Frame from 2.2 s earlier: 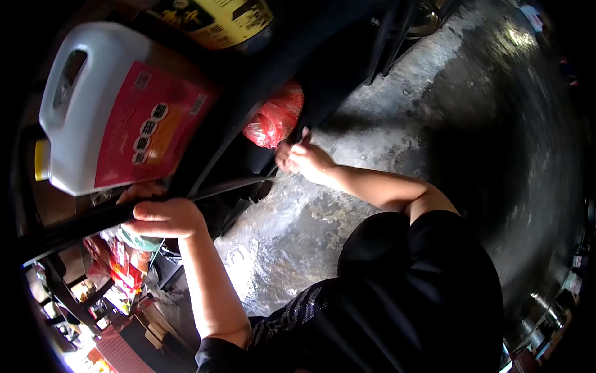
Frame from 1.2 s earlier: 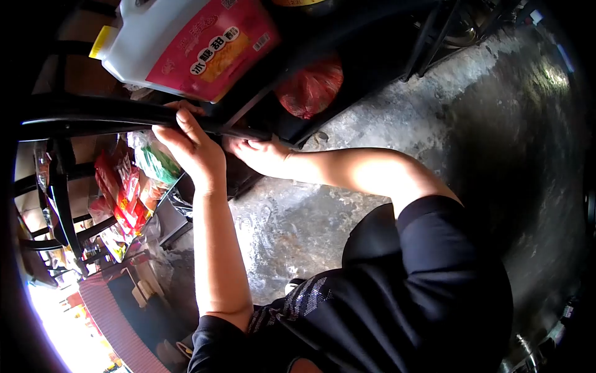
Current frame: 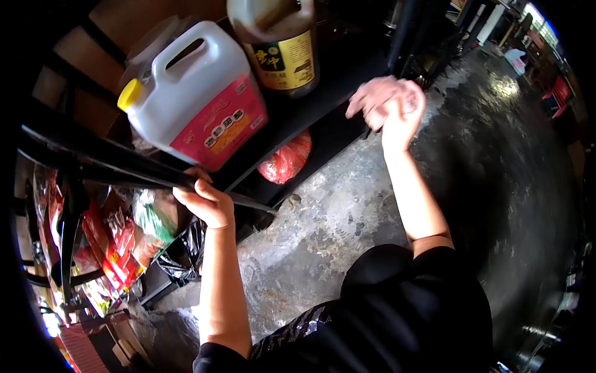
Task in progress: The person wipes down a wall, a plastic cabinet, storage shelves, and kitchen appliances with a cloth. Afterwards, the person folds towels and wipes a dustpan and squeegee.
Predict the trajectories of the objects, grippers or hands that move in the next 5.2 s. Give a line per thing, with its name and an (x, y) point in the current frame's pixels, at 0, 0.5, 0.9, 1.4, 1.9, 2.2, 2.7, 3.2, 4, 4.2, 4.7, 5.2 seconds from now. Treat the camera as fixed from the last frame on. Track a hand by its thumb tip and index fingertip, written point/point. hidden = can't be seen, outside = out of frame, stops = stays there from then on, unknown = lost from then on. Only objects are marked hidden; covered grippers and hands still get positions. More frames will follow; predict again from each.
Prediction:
pink-brown cloth: (374, 99) (390, 67) outside (436, 17) outside (418, 39) (522, 293) (528, 131) (442, 30) (451, 25) (437, 29) (445, 32)
left hand: (200, 180)/(194, 175) (202, 179)/(195, 171) (204, 177)/(200, 170) (205, 177)/(196, 170) (198, 198)/(180, 182) (248, 284)/(230, 257) (562, 133)/(525, 63) outside outside outside outside outside
right hand: (390, 95)/(406, 81) (396, 59)/(405, 47) outside (446, 6)/(433, 3) outside (430, 35)/(426, 38) (526, 290)/(520, 277) (534, 135)/(524, 125) (448, 34)/(443, 29) (453, 27)/(453, 25) (441, 34)/(437, 26) (443, 41)/(438, 28)

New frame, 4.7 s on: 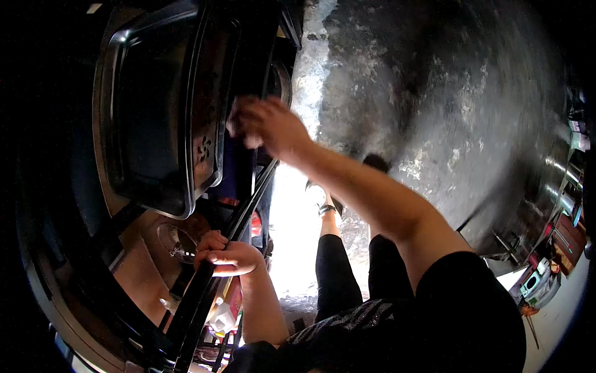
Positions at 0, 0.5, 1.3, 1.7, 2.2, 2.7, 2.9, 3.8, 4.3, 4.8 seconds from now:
pink-brown cloth: (242, 121) (255, 78) (258, 193) (276, 106) (298, 22) outside (298, 8) outside hidden hidden
left hand: (209, 253)/(207, 246) (210, 250)/(209, 245) (202, 262)/(203, 249) (196, 266)/(202, 254) (206, 245)/(200, 252) (206, 245)/(194, 247) (211, 241)/(193, 243) (218, 237)/(214, 230) (369, 278)/(358, 250) unknown
right hand: (251, 125)/(239, 111) (262, 107)/(242, 96) (263, 206)/(262, 196) (273, 147)/(280, 117) (287, 30)/(301, 6) (278, 3)/outside (302, 26)/(297, 11) outside unknown

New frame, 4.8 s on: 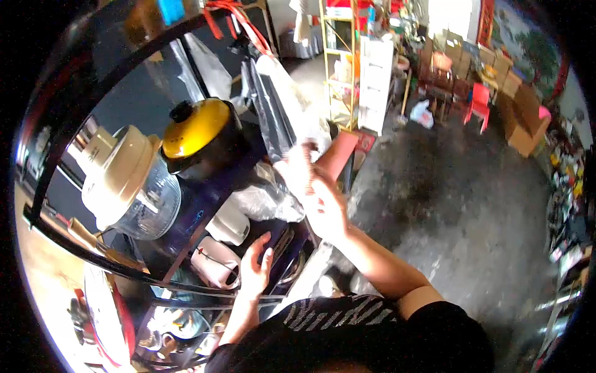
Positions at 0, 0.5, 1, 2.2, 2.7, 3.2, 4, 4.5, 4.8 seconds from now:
pink-brown cloth: (299, 166) (314, 116) (277, 126) (199, 15) (187, 27) (364, 27) (405, 89) (402, 113) (401, 180)
left hand: (270, 250)/(266, 237) (295, 148)/(270, 124) (304, 175)/(304, 163) (119, 98)/(107, 64) (109, 116)/(96, 69) (322, 70)/(293, 50) (370, 94)/(374, 85) (362, 128)/(362, 129) (336, 233)/(346, 194)
right hand: (317, 180)/(305, 169) (324, 127)/(321, 110) (282, 145)/(270, 130) (183, 32)/(177, 26) (175, 47)/(165, 44) (346, 46)/(312, 26) (420, 101)/(410, 96) (406, 115)/(383, 100) (386, 160)/(353, 164)

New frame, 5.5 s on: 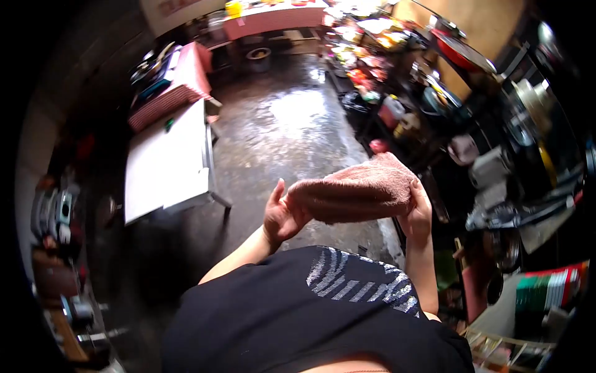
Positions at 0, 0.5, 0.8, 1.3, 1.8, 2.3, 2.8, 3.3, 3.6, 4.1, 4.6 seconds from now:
pink-brown cloth: (354, 192) (291, 213) (274, 237) (200, 237) (156, 243) (156, 223) (143, 194) stops
light blue-grey towel: (186, 189) (186, 189) (186, 189) (186, 189) (186, 189) (186, 189) (186, 189) (183, 191) (169, 198) (101, 192) (101, 229)
left hand: (291, 186)/(318, 184) (251, 243)/(264, 233) (238, 276)/(246, 261) (169, 297)/(172, 295) (122, 267)/(115, 255) (124, 246)/(122, 241) (129, 239)/(131, 236) (128, 219)/(131, 218) (128, 218)/(130, 216) (99, 209)/(103, 204) (99, 261)/(103, 259)
right hand: (416, 181)/(403, 171) (315, 183)/(300, 174) (294, 207)/(279, 196) (196, 194)/(187, 189) (134, 224)/(136, 228) (134, 210)/(133, 211) (138, 184)/(140, 185) (186, 181)/(190, 173) (164, 197)/(166, 197) (91, 178)/(88, 182) (86, 199)/(86, 198)

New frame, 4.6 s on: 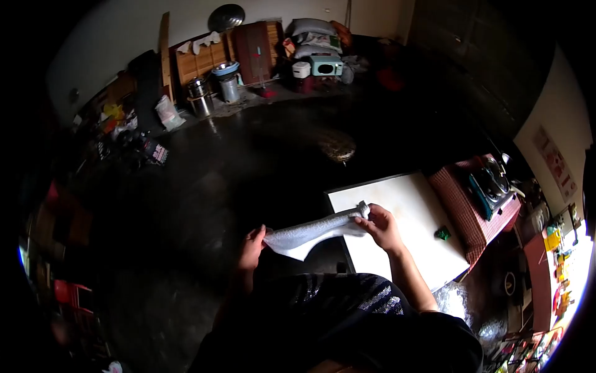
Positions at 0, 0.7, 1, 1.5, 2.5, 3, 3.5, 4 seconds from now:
light blue-grey towel: (312, 233) (210, 291) (190, 280) (179, 225) (204, 114) (232, 96) (246, 77) (274, 63)
left hand: (262, 227)/(267, 230) (159, 308)/(160, 301) (155, 304)/(161, 304) (152, 246)/(152, 247) (193, 108)/(198, 109) (226, 87)/(227, 88) (239, 69)/(240, 69) (269, 55)/(271, 55)
right hand: (355, 222)/(356, 218) (216, 251)/(218, 251) (192, 235)/(192, 236) (189, 184)/(187, 180) (195, 107)/(195, 103) (233, 84)/(231, 76) (248, 64)/(248, 67) (276, 55)/(276, 57)

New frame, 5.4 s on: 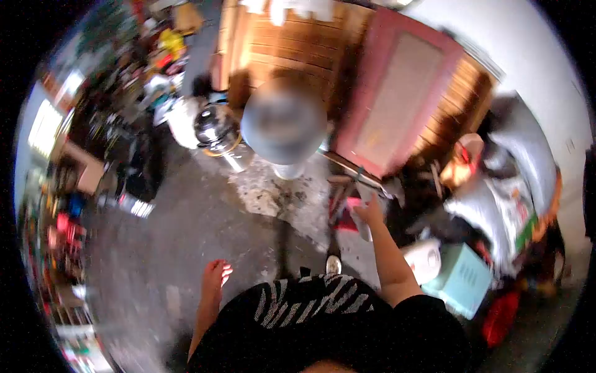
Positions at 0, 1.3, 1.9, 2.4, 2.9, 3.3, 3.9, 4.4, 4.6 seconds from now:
light blue-grey towel: (365, 216) (176, 270) (108, 295) (90, 300) (82, 317) (79, 326) (76, 336) (74, 343) (75, 346)
red dustpan with squeegee: (348, 211) (212, 268) (167, 286) (147, 301) (120, 293) (121, 313) (116, 342) (110, 346) (112, 351)
left hand: (221, 263)/(223, 262) (179, 301)/(185, 298) (130, 313)/(132, 308) (110, 321)/(112, 318) (90, 315)/(92, 312) (86, 326)/(88, 324) (86, 345)/(88, 345) (82, 348)/(84, 349) (82, 351)/(84, 351)
right hand: (353, 208)/(371, 191) (180, 295)/(177, 295) (119, 311)/(119, 315) (100, 315)/(99, 319) (86, 316)/(87, 319) (82, 335)/(87, 334) (82, 346)/(83, 346) (80, 350)/(81, 350) (80, 353)/(82, 353)

